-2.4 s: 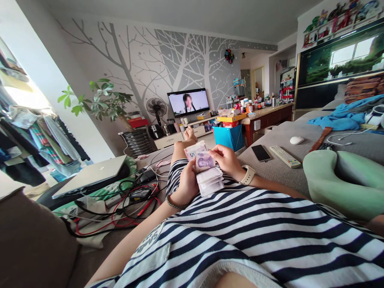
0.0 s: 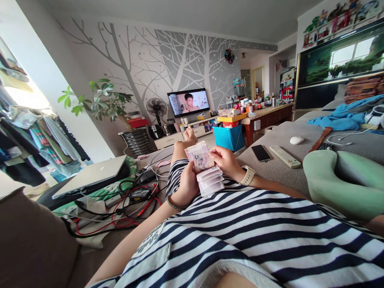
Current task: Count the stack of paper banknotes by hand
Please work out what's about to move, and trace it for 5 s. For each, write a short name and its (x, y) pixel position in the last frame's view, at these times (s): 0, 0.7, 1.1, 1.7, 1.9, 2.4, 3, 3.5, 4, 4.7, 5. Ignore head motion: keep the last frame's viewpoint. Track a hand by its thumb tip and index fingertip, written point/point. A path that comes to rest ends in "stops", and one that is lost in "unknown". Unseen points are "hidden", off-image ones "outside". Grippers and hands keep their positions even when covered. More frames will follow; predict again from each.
left hand: (198, 160)/(204, 157) (199, 159)/(202, 159) (199, 160)/(203, 157) (199, 158)/(204, 154) (200, 159)/(205, 155) (198, 157)/(202, 158) (201, 161)/(201, 164) (201, 160)/(203, 158) (200, 160)/(201, 162) (199, 160)/(201, 160) (200, 159)/(204, 157)

